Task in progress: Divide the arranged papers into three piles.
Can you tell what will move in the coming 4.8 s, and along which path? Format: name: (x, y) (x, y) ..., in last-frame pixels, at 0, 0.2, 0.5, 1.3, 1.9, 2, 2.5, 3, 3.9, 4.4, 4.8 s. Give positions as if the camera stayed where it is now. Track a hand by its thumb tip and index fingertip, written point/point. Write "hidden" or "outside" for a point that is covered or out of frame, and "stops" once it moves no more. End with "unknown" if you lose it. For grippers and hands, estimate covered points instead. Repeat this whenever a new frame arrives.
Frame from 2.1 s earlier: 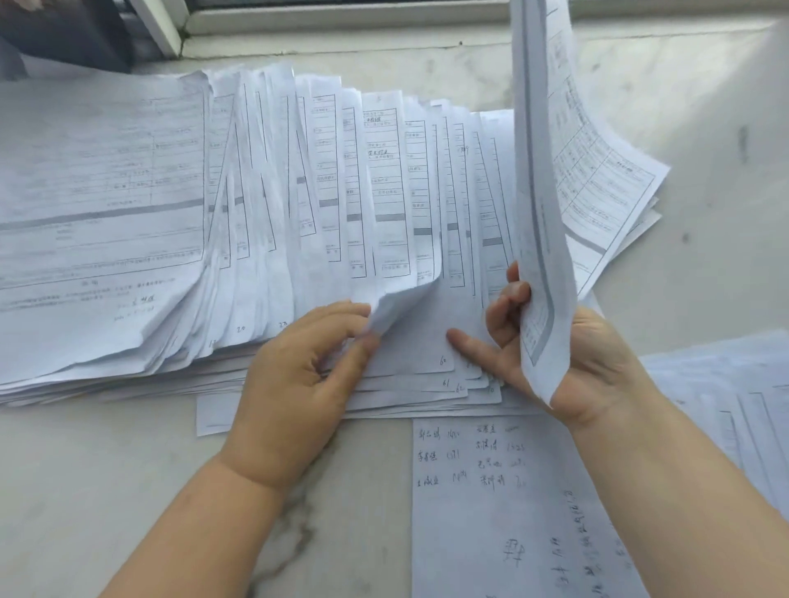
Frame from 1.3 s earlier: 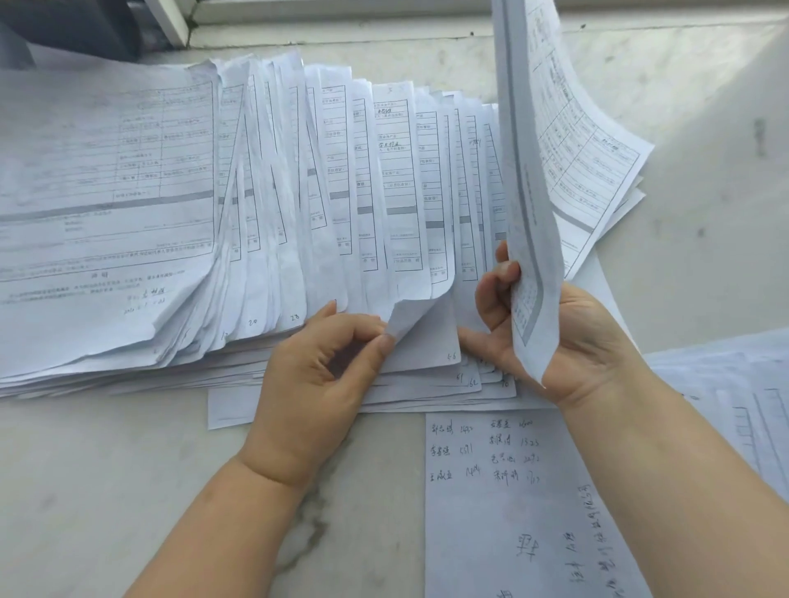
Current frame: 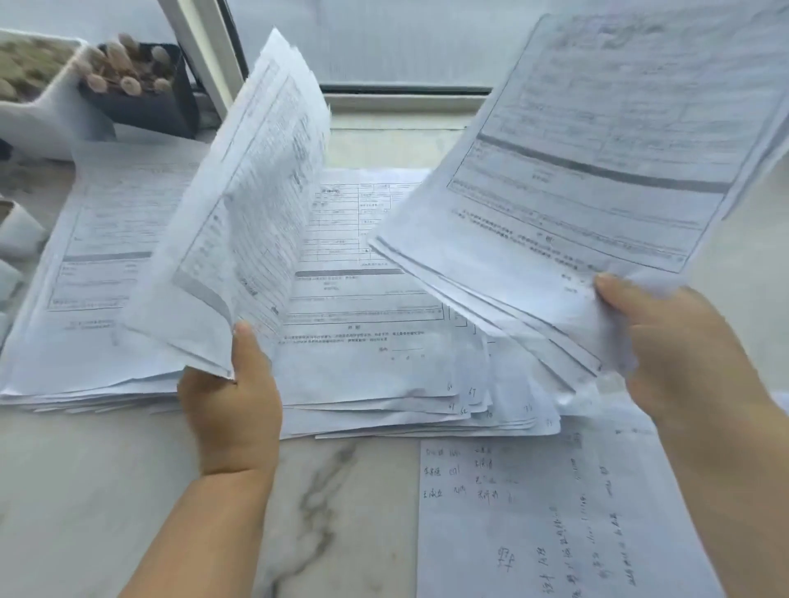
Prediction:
thin bunch of printed forms: (604, 173) (445, 239) (390, 269) (435, 283) (446, 273) (447, 273) (451, 266) (451, 270) (369, 247) (375, 270) hidden
left hand: (241, 317)/(288, 338) (210, 306)/(255, 300) (287, 326)/(291, 323) (327, 340)/(325, 381) (328, 338)/(321, 376) (329, 336)/(328, 371) (371, 374)/(394, 376) (375, 351)/(379, 354) (195, 303)/(216, 305) (277, 322)/(279, 302) (361, 393)/(355, 332)
right hand: (590, 272)/(596, 289) (495, 315)/(488, 326) (415, 310)/(412, 314) (414, 311)/(415, 310) (410, 316)/(412, 319) (409, 316)/(411, 317) (418, 320)/(409, 314) (416, 320)/(410, 315) (416, 273)/(421, 269) (409, 290)/(421, 282) (418, 310)/(401, 324)

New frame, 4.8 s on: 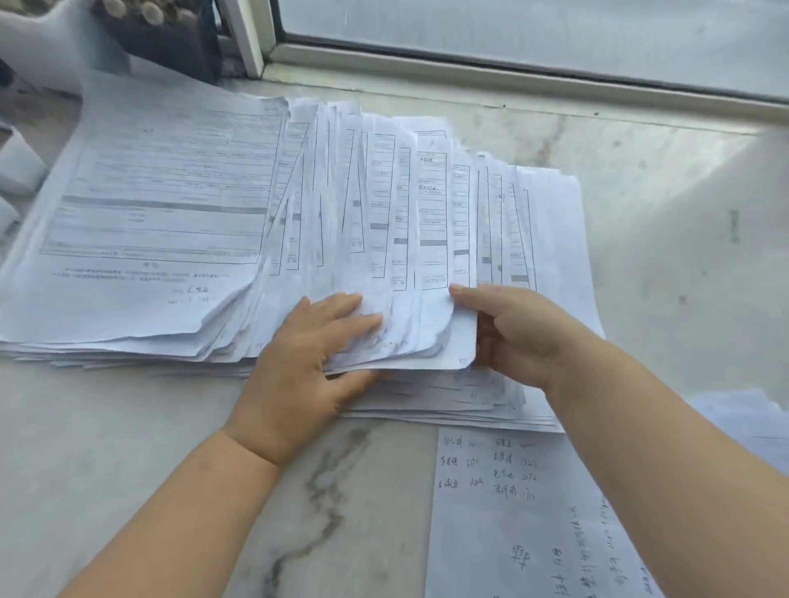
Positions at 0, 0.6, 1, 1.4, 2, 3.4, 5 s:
single printed form: (460, 265) (415, 309) (414, 275) (502, 260) (684, 280) hidden hidden
paper stack with handwritten top sheet: (573, 524) (573, 524) (573, 524) (573, 524) (573, 524) (573, 524) outside
left hand: (384, 372)/(380, 307) (332, 325)/(344, 306) (323, 317)/(331, 315) (335, 327)/(345, 314) (434, 377)/(398, 326) (329, 375)/(360, 337) outside/(561, 594)
right hand: (448, 290)/(428, 304) (452, 249)/(413, 288) (439, 307)/(428, 302) (552, 277)/(534, 280) (763, 381)/(753, 383) (509, 316)/(503, 288) (788, 592)/outside

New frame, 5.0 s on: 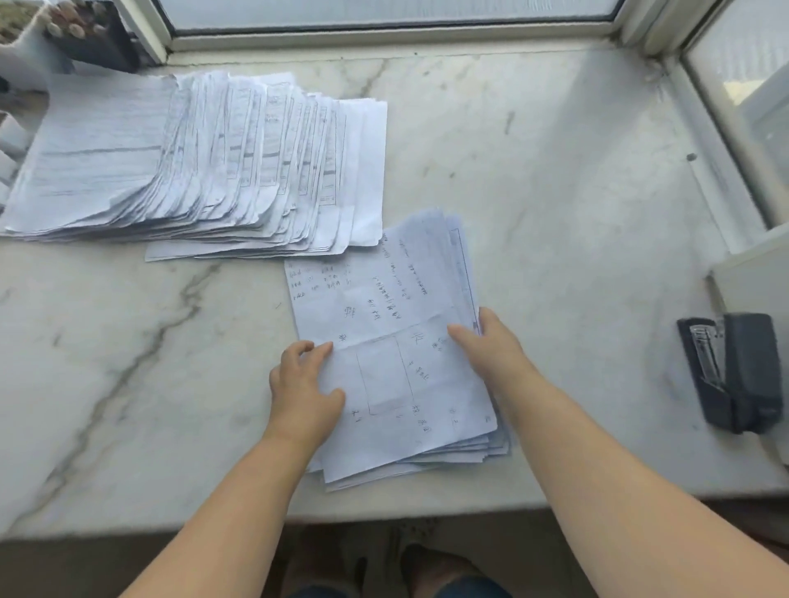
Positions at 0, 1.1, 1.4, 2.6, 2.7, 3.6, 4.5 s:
paper stack with handwritten top sheet: (394, 351) (426, 248) (419, 308) (315, 217) stops
thick stack of printed forms: (308, 173) (308, 173) (308, 173) (308, 173) (308, 173) (295, 170) (291, 168)
left hand: (334, 384)/(327, 341) (304, 283)/(291, 271) (311, 308)/(334, 315) (255, 232)/(236, 191) (251, 231)/(238, 195) (254, 221)/(247, 191) (258, 219)/(249, 176)
right hand: (454, 323)/(462, 330) (513, 289)/(504, 267) (496, 308)/(491, 299) (363, 182)/(371, 195) (363, 184)/(378, 197) (293, 209)/(303, 194) (289, 219)/(299, 194)

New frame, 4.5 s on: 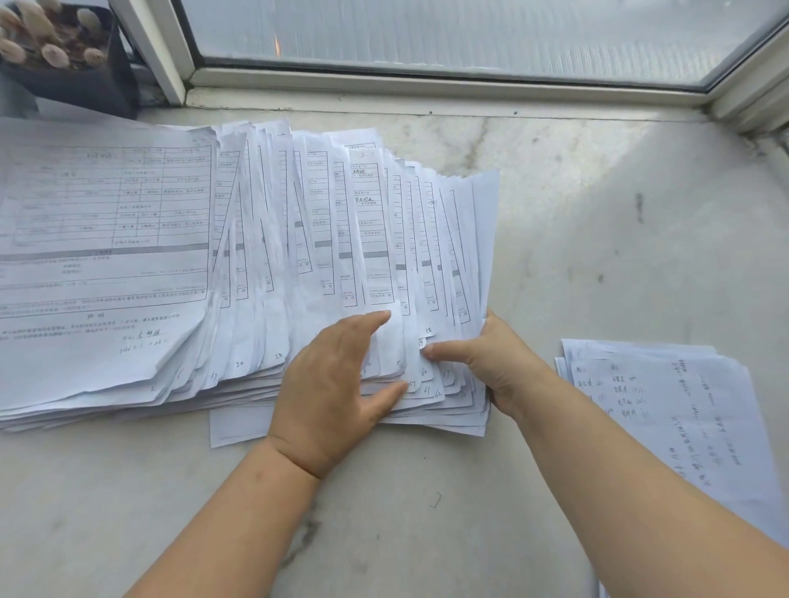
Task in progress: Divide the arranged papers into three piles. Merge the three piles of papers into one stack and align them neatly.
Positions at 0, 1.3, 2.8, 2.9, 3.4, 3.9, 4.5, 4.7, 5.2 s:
thick stack of printed forms: (425, 284) (393, 285) (513, 424) (578, 462) outside outside (738, 585) (738, 587) outside
left hand: (408, 378)/(386, 311) (325, 370)/(311, 341) (365, 442)/(290, 411) (468, 497)/(381, 425) outside/(435, 505) outside/(414, 567) (627, 566)/(606, 507) (608, 568)/(622, 565) outside
right hand: (425, 357)/(428, 315) (380, 344)/(407, 306) (566, 412)/(552, 387) (659, 481)/(607, 425) outside/(726, 508) outside/(583, 556) (776, 531)/(781, 490) (756, 509)/(773, 516) outside/(643, 570)

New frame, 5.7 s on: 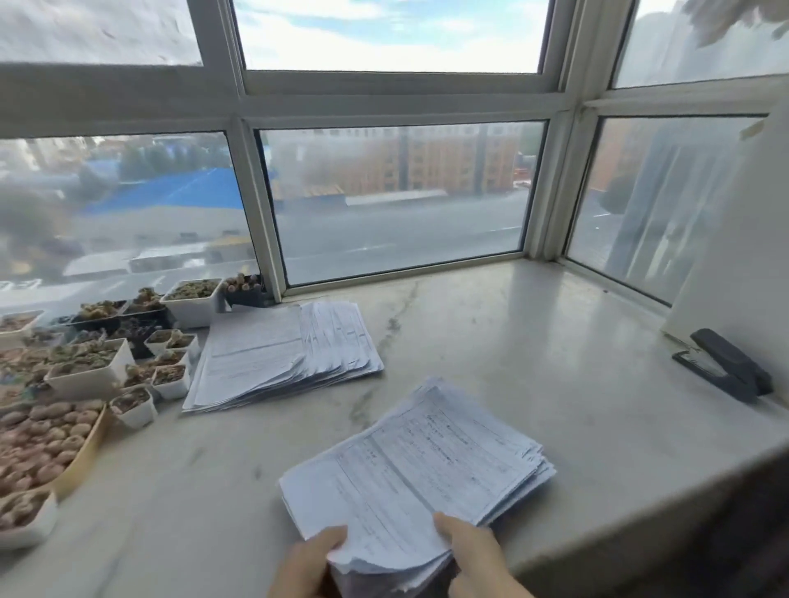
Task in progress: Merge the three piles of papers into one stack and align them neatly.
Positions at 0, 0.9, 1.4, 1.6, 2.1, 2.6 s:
thick stack of printed forms: (413, 481) (362, 427) (367, 435) (367, 430) (360, 427) (354, 471)
left hand: (360, 529)/(382, 519) (294, 458)/(285, 459) (302, 455)/(289, 450) (285, 459)/(272, 434) (275, 458)/(247, 435) (233, 403)/(230, 434)
right hand: (423, 525)/(436, 522) (453, 426)/(449, 402) (446, 436)/(451, 420) (460, 433)/(456, 409) (443, 440)/(447, 416) (438, 433)/(437, 420)

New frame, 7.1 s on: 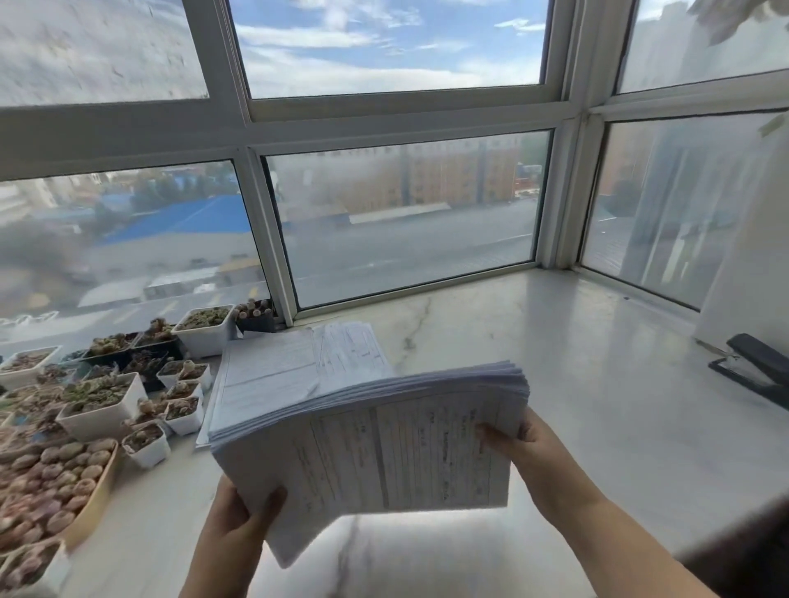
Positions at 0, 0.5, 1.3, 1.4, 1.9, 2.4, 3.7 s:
thick stack of printed forms: (376, 454) (384, 474) (380, 468) (381, 467) (384, 452) (389, 469) (382, 469)
left hand: (284, 493)/(270, 456) (297, 502)/(280, 469) (300, 498)/(278, 465) (298, 498)/(281, 466) (286, 490)/(279, 461) (271, 503)/(261, 436) (293, 508)/(298, 485)
right hand: (482, 435)/(470, 406) (484, 452)/(474, 421) (472, 459)/(462, 427) (469, 462)/(458, 430) (476, 438)/(461, 415) (483, 440)/(464, 421) (462, 445)/(458, 425)

